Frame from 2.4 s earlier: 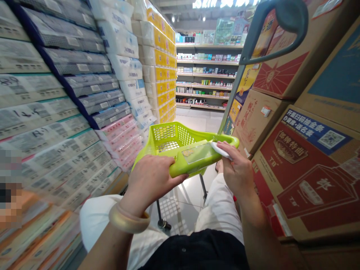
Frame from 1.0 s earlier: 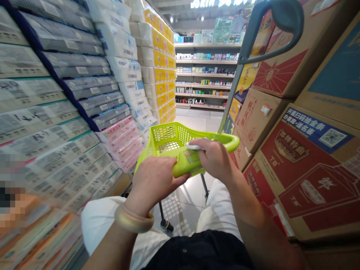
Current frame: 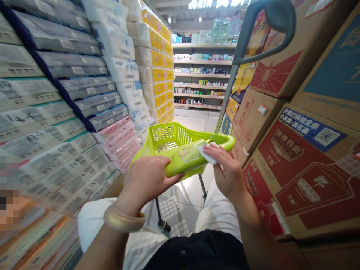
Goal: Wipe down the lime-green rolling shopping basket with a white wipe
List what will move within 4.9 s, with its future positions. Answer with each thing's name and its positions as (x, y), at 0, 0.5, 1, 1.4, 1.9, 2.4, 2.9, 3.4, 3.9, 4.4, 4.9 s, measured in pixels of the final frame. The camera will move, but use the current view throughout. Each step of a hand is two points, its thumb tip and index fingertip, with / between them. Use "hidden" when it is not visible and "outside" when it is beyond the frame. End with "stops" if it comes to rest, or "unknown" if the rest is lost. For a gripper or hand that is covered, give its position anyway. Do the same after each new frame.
white wipe: (207, 154) (203, 162) (207, 162) (203, 159) (210, 152) (209, 151) (212, 146) (215, 154) (206, 162) (209, 165) (219, 163)
left hand: (182, 173)/(166, 172) (180, 172)/(164, 172) (179, 172)/(162, 173) (170, 173)/(153, 175) (149, 165)/(142, 167) (174, 144)/(174, 137) (191, 143)/(185, 149) (188, 148)/(183, 151) (181, 150)/(179, 150) (175, 150)/(174, 149) (171, 153)/(172, 151)
right hand: (215, 161)/(201, 152) (211, 168)/(198, 160) (214, 167)/(203, 158) (211, 165)/(199, 157) (216, 158)/(204, 151) (214, 156)/(203, 149) (216, 153)/(206, 145) (219, 159)/(209, 153) (213, 167)/(201, 161) (213, 170)/(203, 165) (220, 164)/(214, 162)

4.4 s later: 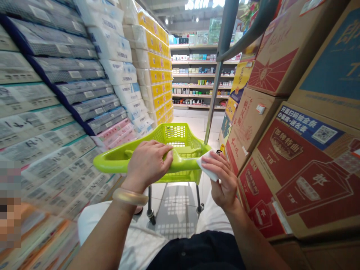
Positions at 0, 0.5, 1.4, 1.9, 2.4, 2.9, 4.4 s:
lime-green rolling shopping basket: (173, 151) (171, 154) (171, 155) (172, 155) (172, 155) (172, 155) (162, 151)
white wipe: (207, 167) (217, 164) (219, 163) (219, 174) (219, 169) (219, 167) (198, 176)
left hand: (173, 152)/(172, 151) (168, 155)/(170, 153) (167, 158)/(169, 155) (164, 158)/(168, 155) (165, 157)/(168, 154) (166, 157)/(168, 155) (187, 160)/(190, 147)
right hand: (211, 171)/(201, 167) (218, 164)/(212, 163) (216, 165)/(214, 158) (215, 180)/(214, 168) (215, 174)/(215, 163) (217, 172)/(214, 162) (200, 180)/(191, 172)

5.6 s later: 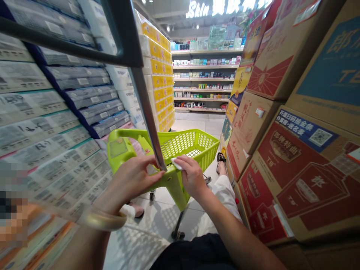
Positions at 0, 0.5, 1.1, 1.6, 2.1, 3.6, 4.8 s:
white wipe: (177, 164) (168, 169) (171, 169) (167, 172) (167, 170) (176, 168) (178, 166)
right hand: (182, 168)/(171, 162) (172, 181)/(167, 165) (169, 184)/(165, 186) (169, 181)/(163, 162) (178, 174)/(165, 167) (183, 174)/(171, 166) (182, 171)/(171, 164)

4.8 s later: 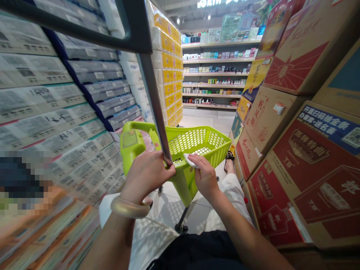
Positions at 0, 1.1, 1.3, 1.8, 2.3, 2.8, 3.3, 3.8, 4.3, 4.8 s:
lime-green rolling shopping basket: (181, 151) (183, 151) (180, 152) (178, 153) (176, 154) stops
white wipe: (190, 160) (182, 168) (189, 166) (185, 169) (187, 164) (196, 161) (197, 163) (196, 162) (187, 166) (188, 165)
left hand: (173, 164)/(168, 167) (162, 169)/(167, 154) (184, 168)/(191, 152) (179, 171)/(181, 160) (186, 173)/(181, 171) (186, 174)/(179, 174) stops
right hand: (194, 166)/(183, 158) (190, 177)/(180, 168) (188, 181)/(179, 173) (191, 178)/(182, 171) (194, 169)/(184, 160) (201, 168)/(191, 160) (201, 169)/(190, 160) (201, 169)/(191, 160) (196, 172)/(186, 163) (196, 172)/(186, 164)

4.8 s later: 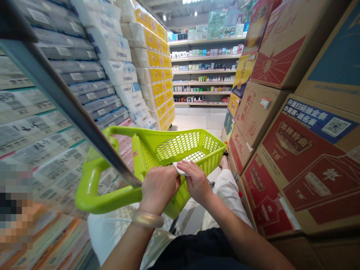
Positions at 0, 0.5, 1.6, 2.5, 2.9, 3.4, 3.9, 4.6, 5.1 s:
lime-green rolling shopping basket: (165, 157) (165, 157) (164, 156) (167, 139) (166, 134) (167, 131) (169, 128) (163, 129) (163, 129)
white wipe: (178, 167) (185, 164) (189, 159) (185, 143) (178, 139) (181, 136) (188, 133) (185, 136) (189, 134)
left hand: (176, 175)/(171, 178) (177, 175)/(171, 178) (173, 166)/(166, 171) (168, 146)/(163, 149) (168, 141)/(162, 146) (166, 137)/(159, 142) (168, 134)/(167, 127) (182, 135)/(183, 135) (182, 135)/(183, 134)
right hand: (187, 173)/(177, 166) (190, 171)/(179, 164) (194, 165)/(184, 157) (191, 148)/(183, 141) (184, 144)/(176, 138) (186, 140)/(179, 135) (191, 137)/(184, 132) (191, 139)/(184, 134) (195, 139)/(188, 133)

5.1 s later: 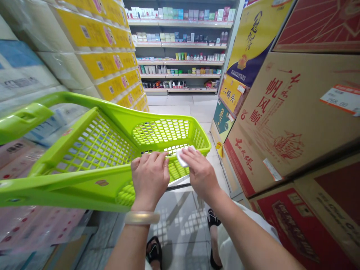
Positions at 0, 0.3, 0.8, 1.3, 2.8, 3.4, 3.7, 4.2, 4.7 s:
white wipe: (182, 156) (190, 151) (186, 153) (185, 153) (174, 158) (189, 150) (174, 158) (176, 158) (187, 151)
right hand: (194, 164)/(179, 154) (199, 161)/(186, 149) (196, 161)/(184, 151) (195, 161)/(183, 150) (188, 164)/(174, 155) (195, 159)/(182, 150) (187, 164)/(172, 156) (188, 164)/(173, 155) (194, 160)/(181, 151)

